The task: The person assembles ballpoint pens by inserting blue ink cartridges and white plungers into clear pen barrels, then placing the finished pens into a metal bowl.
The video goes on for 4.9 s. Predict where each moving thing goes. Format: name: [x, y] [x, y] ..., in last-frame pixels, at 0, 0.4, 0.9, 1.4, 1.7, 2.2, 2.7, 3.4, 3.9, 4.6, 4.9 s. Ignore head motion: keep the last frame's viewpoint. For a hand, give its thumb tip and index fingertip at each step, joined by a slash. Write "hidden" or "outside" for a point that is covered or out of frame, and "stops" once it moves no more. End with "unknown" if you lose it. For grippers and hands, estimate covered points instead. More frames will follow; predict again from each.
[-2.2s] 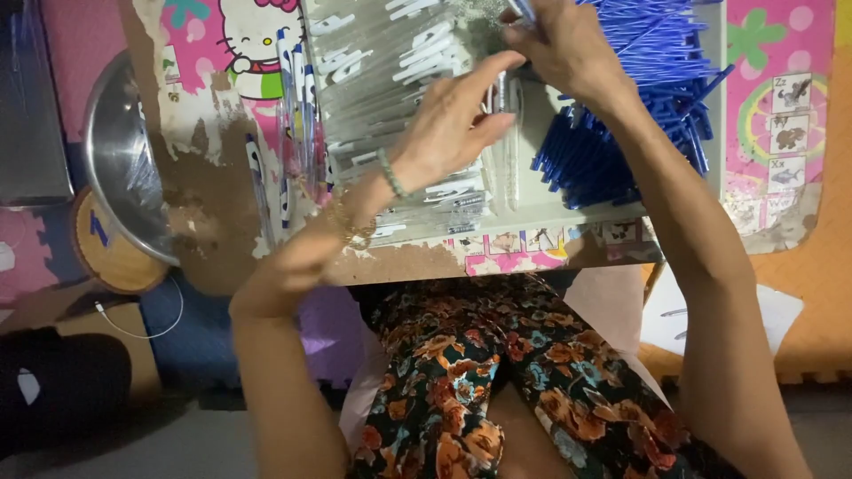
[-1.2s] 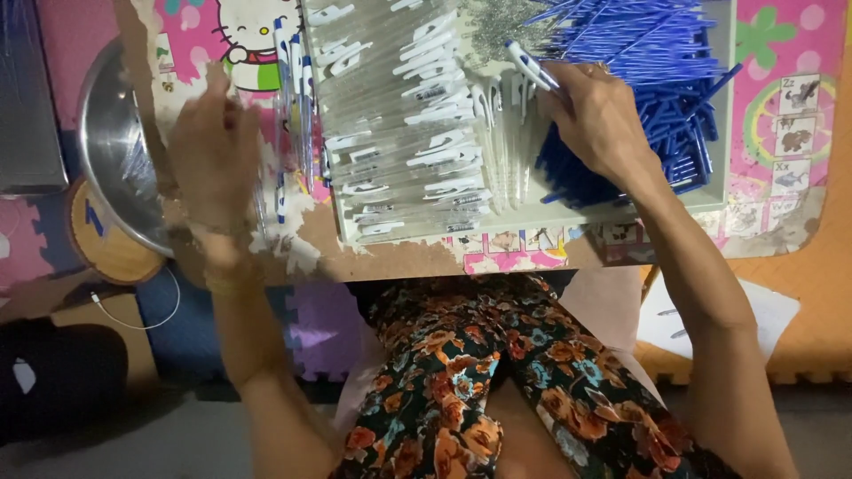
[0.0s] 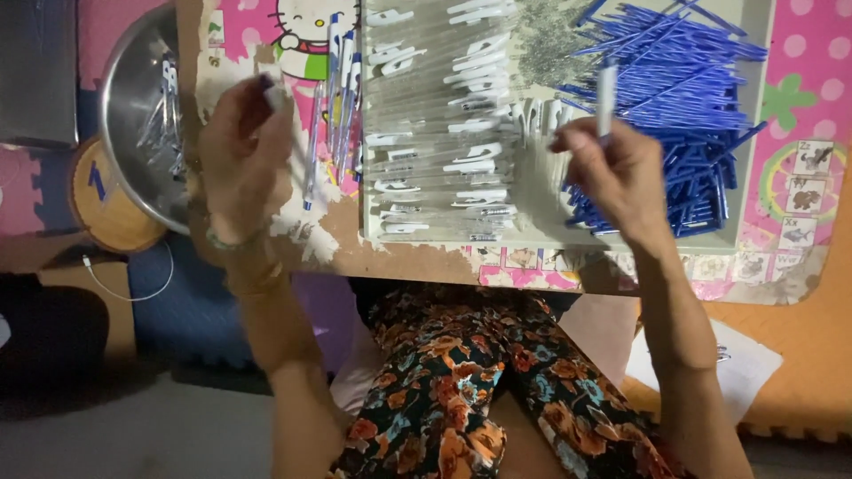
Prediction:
clear pen with white clip and blue button: [604, 120] [500, 160] [671, 136] [668, 152] [668, 155] [591, 216] [661, 74] [726, 77] [760, 79] [634, 107] [689, 115]
clear pen with white clip: [273, 98] [476, 106] [512, 139] [516, 144] [517, 145] [515, 140] [529, 145] [514, 155] [512, 147] [477, 80] [521, 84]
left hand: [286, 108]/[278, 81] [475, 116]/[483, 65] [515, 158]/[531, 105] [524, 159]/[536, 123] [527, 160]/[534, 120] [521, 153]/[524, 122] [525, 169]/[544, 132] [514, 176]/[529, 135] [512, 163]/[526, 127] [571, 139]/[545, 119] [504, 38]/[507, 75]
right hand: [573, 136]/[557, 144] [481, 185]/[475, 180] [655, 123]/[616, 137] [569, 136]/[594, 130] [565, 130]/[589, 130] [540, 148]/[524, 146] [602, 91]/[574, 72] [750, 26]/[692, 68] [723, 88]/[704, 112] [587, 114]/[578, 134] [637, 104]/[632, 112]

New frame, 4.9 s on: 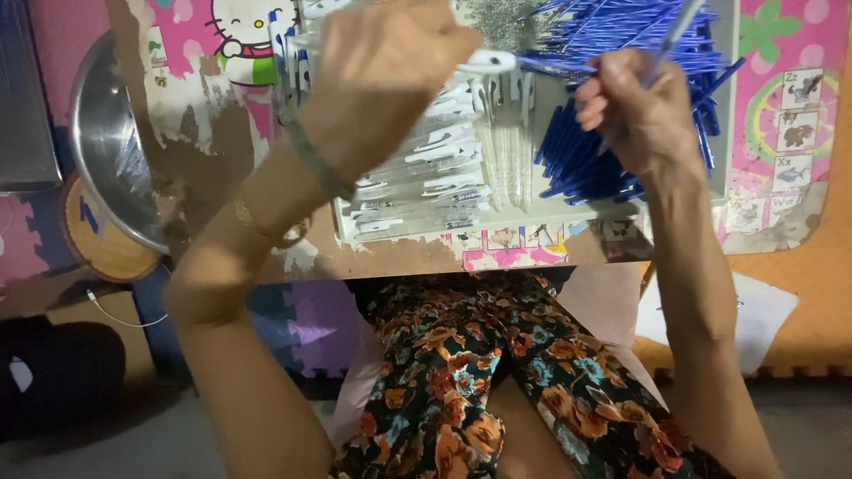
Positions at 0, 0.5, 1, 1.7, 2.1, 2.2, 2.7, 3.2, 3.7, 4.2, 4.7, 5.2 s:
clear pen with white clip and blue button: [655, 67] [686, 38] [651, 43] [607, 49] [577, 54] [565, 64] [549, 94] [539, 100] [538, 71] [528, 108] [611, 67] [649, 101]
clear pen with white clip: [466, 61] [497, 33] [524, 68] hidden hidden hidden hidden hidden hidden hidden hidden hidden
clear pen with white clip: [276, 158] [276, 158] [276, 158] [276, 158] [276, 158] [277, 157] [279, 154] [281, 151] [244, 121] [397, 81] [499, 150] [485, 127]
blue ink cartridge: [556, 67] [573, 54] hidden hidden hidden hidden hidden hidden hidden hidden hidden hidden
left hand: [431, 15]/[445, 54] [499, 62]/[515, 20] [537, 90]/[526, 76] [425, 53]/outside [286, 114]/[255, 90] [293, 129]/[278, 113] [287, 136]/[268, 109] [281, 132]/[276, 112] [240, 122]/[243, 108] [395, 84]/[390, 46] [486, 172]/[515, 131] [493, 148]/[506, 107]
right hand: [598, 63]/[594, 73] [622, 39]/[611, 50] [691, 2]/outside [633, 17]/[613, 36] [578, 67]/[579, 85] [562, 89]/[582, 104] [549, 124]/[551, 127] [553, 134]/[549, 99] [542, 96]/[553, 52] [506, 147]/[495, 123] [546, 116]/[545, 115] [687, 87]/[587, 104]

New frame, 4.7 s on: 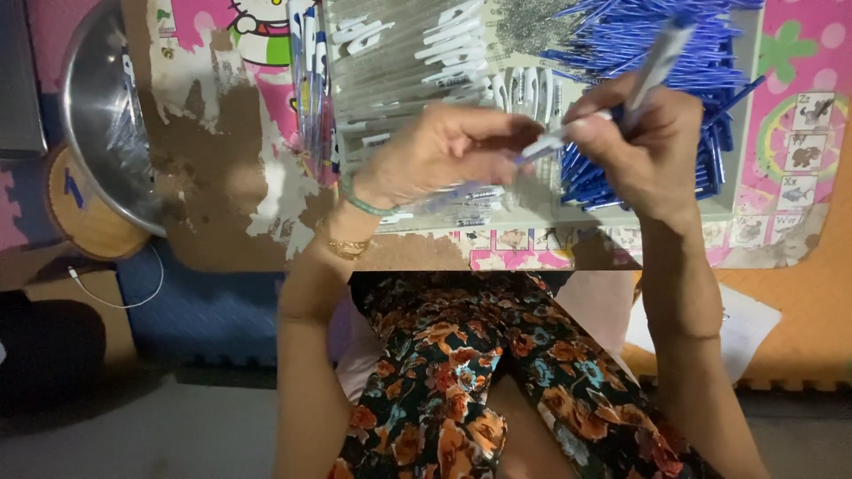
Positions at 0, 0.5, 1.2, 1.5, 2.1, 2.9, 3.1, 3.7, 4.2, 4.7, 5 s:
clear pen with white clip and blue button: [646, 80] [687, 117] [671, 140] [676, 132] [591, 192] [611, 166] [584, 218] [663, 39] [704, 61] [737, 79] [683, 48]
clear pen with white clip: [526, 154] [512, 130] [514, 133] [520, 127] [504, 114] [508, 118] [506, 111] [517, 171] [524, 206] [518, 199] [515, 169]
dark blue plunger: hidden hidden hidden hidden hidden hidden hidden [572, 109] [685, 73] hidden hidden
blue ink cartridge: hidden hidden hidden hidden hidden hidden hidden hidden [594, 146] [589, 121] [592, 101]
left hand: [510, 176]/[543, 137] [518, 152]/[533, 111] [522, 157]/[534, 122] [536, 149]/[539, 112] [512, 126]/[519, 105] [515, 134]/[520, 112] [509, 127]/[518, 90] [521, 200]/[549, 120] [529, 226]/[570, 150] [527, 212]/[565, 132] [519, 187]/[554, 114]
right hand: [575, 123]/[573, 122] [729, 107]/[622, 115] [553, 128]/[585, 121] [549, 114]/[576, 110] [526, 124]/[541, 136] [551, 133]/[547, 126] [536, 131]/[540, 114] [592, 59]/[588, 90] [763, 15]/outside [690, 103]/[666, 87] [635, 51]/[623, 74]

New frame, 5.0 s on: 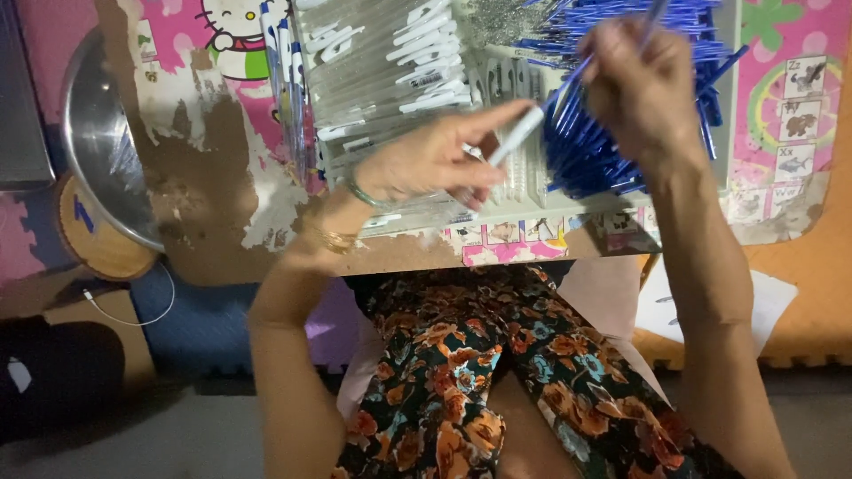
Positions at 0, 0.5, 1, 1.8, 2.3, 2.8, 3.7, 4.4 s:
clear pen with white clip and blue button: [652, 24] hidden hidden hidden [652, 22] [617, 45] [569, 49] [604, 65]
clear pen with white clip: [493, 162] [491, 6] [525, 15] [526, 85] [500, 158] [491, 156] stops
clear pen with white clip: hidden hidden hidden [286, 90] [286, 90] [283, 81] [248, 73] [441, 90]
left hand: [500, 180]/[530, 104] [416, 17]/[449, 10] [531, 33]/[534, 2] [553, 75]/[553, 69] [482, 153]/[507, 157] [301, 120]/[291, 97] [277, 120]/[270, 101] [437, 118]/[451, 71]
right hand: [603, 32]/[594, 57] outside/[663, 30] outside/[661, 12] outside/[659, 11] [625, 43]/[573, 59] [578, 79]/[559, 96] [538, 90]/[514, 101] [506, 84]/[522, 70]

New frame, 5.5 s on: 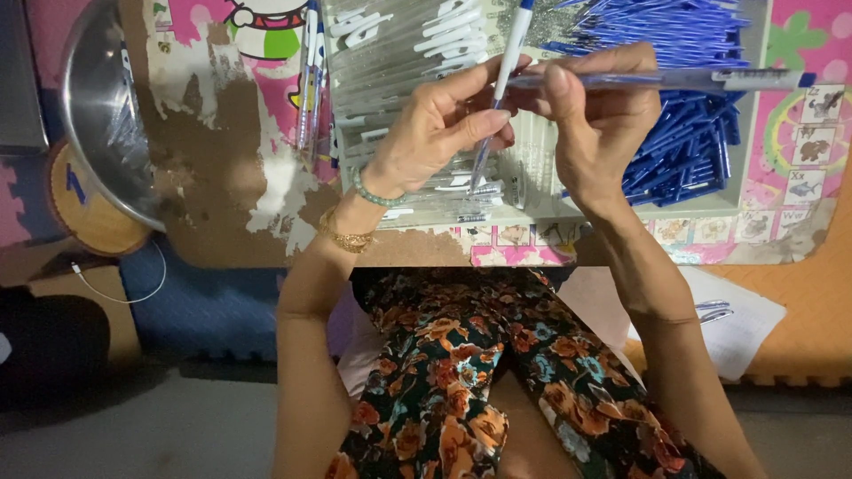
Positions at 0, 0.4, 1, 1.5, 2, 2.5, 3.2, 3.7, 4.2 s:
clear pen with white clip and blue button: [659, 81] [653, 82] [730, 59] [616, 35] [703, 40] [779, 45] [643, 58] [671, 45] hidden
clear pen with white clip: [499, 93] [498, 90] [504, 103] [520, 156] [510, 181] [517, 142] [583, 58] [574, 20] hidden
blue ink cartridge: hidden hidden hidden hidden hidden hidden hidden [603, 38] [638, 42]
left hand: [503, 124]/[518, 62] [501, 121]/[509, 59] [504, 133]/[522, 80] [519, 189]/[546, 109] [512, 203]/[544, 112] [518, 163]/[555, 74] [565, 62]/[554, 41] [560, 4]/[547, 4] outside/[486, 1]
right hand: [552, 72]/[576, 66] [546, 69]/[569, 64] [624, 58]/[592, 65] [570, 63]/[577, 81] outside/[713, 17] [722, 48]/[725, 54] [607, 48]/[592, 72] [609, 41]/[604, 58] [689, 16]/[674, 15]

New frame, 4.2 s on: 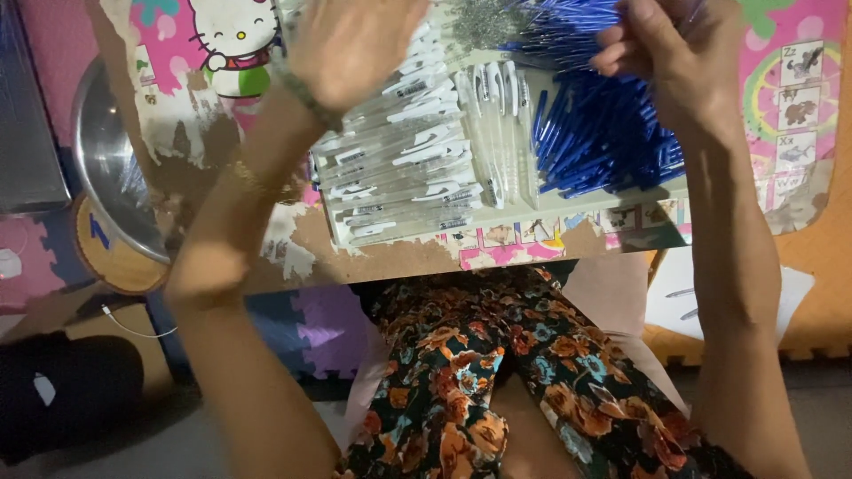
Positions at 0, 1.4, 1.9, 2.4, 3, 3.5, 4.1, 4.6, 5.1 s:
clear pen with white clip and blue button: hidden [596, 70] [509, 41] [504, 34] [585, 55] [600, 52] [593, 91] [521, 197] [642, 59]
clear pen with white clip: [281, 112] [281, 112] [281, 112] [281, 112] [275, 87] [378, 87] [437, 107] [450, 108] [474, 155]
left hand: outside/[434, 15] [474, 17]/[474, 22] unknown
right hand: [630, 1]/[617, 2] outside/[637, 25] [492, 71]/[539, 85] [491, 72]/[511, 58] [590, 15]/[552, 54] [475, 97]/[502, 74] [470, 93]/[503, 83] [475, 127]/[483, 103] [534, 71]/[516, 76]

